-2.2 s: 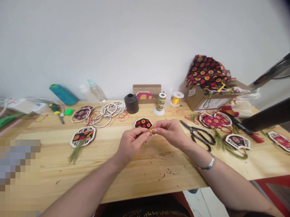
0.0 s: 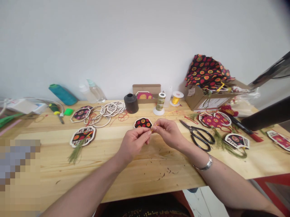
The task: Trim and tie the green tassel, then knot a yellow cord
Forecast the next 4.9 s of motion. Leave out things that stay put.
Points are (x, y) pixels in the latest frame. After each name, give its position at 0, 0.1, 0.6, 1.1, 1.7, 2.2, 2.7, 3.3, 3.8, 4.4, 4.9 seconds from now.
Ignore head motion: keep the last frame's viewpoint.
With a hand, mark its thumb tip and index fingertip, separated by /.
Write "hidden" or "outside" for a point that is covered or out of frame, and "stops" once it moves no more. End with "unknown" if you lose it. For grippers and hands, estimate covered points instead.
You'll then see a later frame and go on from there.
left hand: (152, 132)/(153, 138) (151, 132)/(153, 141) (152, 130)/(152, 139) (153, 132)/(153, 137) (151, 130)/(152, 134) (152, 130)/(154, 133) (152, 133)/(153, 133) (151, 131)/(156, 133) (152, 133)/(154, 140) (150, 128)/(155, 136) (151, 129)/(156, 129)

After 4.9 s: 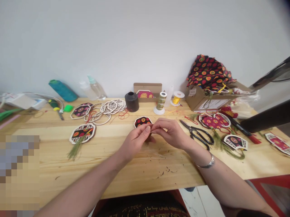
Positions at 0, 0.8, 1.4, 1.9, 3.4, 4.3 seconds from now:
green tassel with yellow cord: (149, 133) (151, 131) (151, 130) (146, 134) (137, 121) (115, 111)
left hand: (152, 128)/(157, 128) (153, 131)/(154, 136) (153, 132)/(154, 133) (149, 125)/(152, 133) (138, 118)/(139, 120) (113, 107)/(113, 109)
right hand: (154, 129)/(151, 133) (153, 128)/(152, 130) (153, 128)/(150, 129) (154, 128)/(151, 131) (144, 144)/(138, 137) (161, 99)/(161, 102)

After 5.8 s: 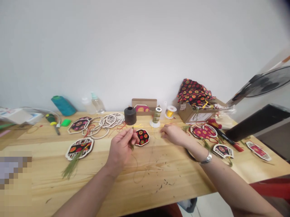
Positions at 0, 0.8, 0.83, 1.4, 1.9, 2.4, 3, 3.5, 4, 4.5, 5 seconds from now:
green tassel with yellow cord: (132, 136) (144, 138) (145, 138) (148, 143) (149, 142) (148, 146) (142, 137) (130, 132) (133, 134) (142, 136) (148, 143)
left hand: (135, 129)/(137, 133) (146, 139)/(148, 143) (146, 140)/(148, 145) (149, 144)/(152, 150) (149, 142)/(153, 137) (151, 149)/(153, 149) (143, 137)/(145, 136) (129, 127)/(131, 127) (133, 129)/(135, 129) (145, 137)/(147, 139) (150, 146)/(154, 147)
right hand: (163, 135)/(161, 134) (150, 133)/(144, 132) (150, 134)/(145, 134) (150, 140)/(150, 144) (151, 142)/(150, 146) (151, 142)/(149, 146) (152, 155)/(136, 136) (152, 147)/(146, 144) (161, 139)/(157, 142) (156, 132)/(151, 134) (151, 140)/(150, 142)

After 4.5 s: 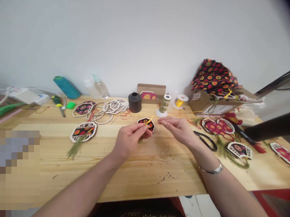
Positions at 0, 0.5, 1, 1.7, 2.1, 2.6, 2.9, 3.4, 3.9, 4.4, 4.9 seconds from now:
green tassel with yellow cord: (146, 126) (153, 133) (146, 128) (140, 128) (140, 127) (148, 131) (143, 125) (152, 134) (155, 133) stops
left hand: (149, 127)/(151, 129) (154, 137)/(159, 139) (150, 128)/(151, 129) (143, 122)/(145, 123) (145, 122)/(146, 124) (151, 128)/(152, 131) (146, 124)/(147, 125) (153, 136)/(153, 143) (154, 135)/(158, 138) (153, 132)/(156, 136) (155, 135)/(156, 140)
right hand: (162, 123)/(156, 123) (155, 130)/(155, 133) (151, 149)/(141, 139) (149, 153)/(138, 132) (159, 135)/(159, 138) (159, 140)/(159, 141) (157, 139)/(156, 143) (158, 142)/(157, 145) (158, 133)/(153, 136) (155, 133)/(155, 130) (155, 131)/(157, 134)

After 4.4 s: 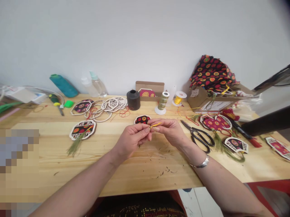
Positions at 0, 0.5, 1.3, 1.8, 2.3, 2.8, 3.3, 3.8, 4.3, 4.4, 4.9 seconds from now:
left hand: (151, 129)/(154, 133) (153, 132)/(155, 136) (153, 133)/(154, 141) (152, 132)/(152, 142) (151, 130)/(150, 140) (147, 127)/(147, 136) (146, 126)/(147, 135) (146, 126)/(147, 134) (147, 127)/(147, 137) (150, 131)/(151, 140) (151, 129)/(152, 135)
right hand: (154, 130)/(153, 127) (154, 128)/(156, 130) (157, 127)/(153, 129) (155, 126)/(157, 129) (155, 125)/(155, 130) (150, 128)/(152, 132) (152, 131)/(149, 133) (152, 133)/(148, 136) (156, 132)/(151, 134) (157, 131)/(152, 133) (154, 126)/(154, 131)

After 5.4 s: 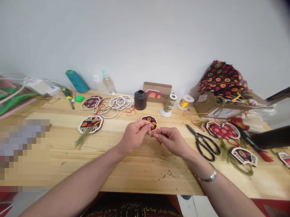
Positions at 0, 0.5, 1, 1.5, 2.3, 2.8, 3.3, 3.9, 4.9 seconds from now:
green tassel with yellow cord: (153, 125) (152, 125) (152, 126) (160, 133) (151, 126) (150, 126) (150, 127) (158, 133) (156, 131)
left hand: (151, 125)/(151, 132) (150, 125)/(151, 132) (151, 126)/(152, 134) (158, 135)/(158, 141) (150, 125)/(150, 133) (149, 125)/(150, 133) (150, 125)/(151, 132) (158, 134)/(158, 141) (156, 130)/(157, 136)
right hand: (153, 134)/(153, 141) (153, 137)/(148, 141) (155, 138)/(152, 143) (160, 128)/(158, 132) (154, 136)/(149, 137) (154, 139)/(149, 141) (152, 133)/(149, 134) (157, 129)/(156, 130) (157, 129)/(156, 130)

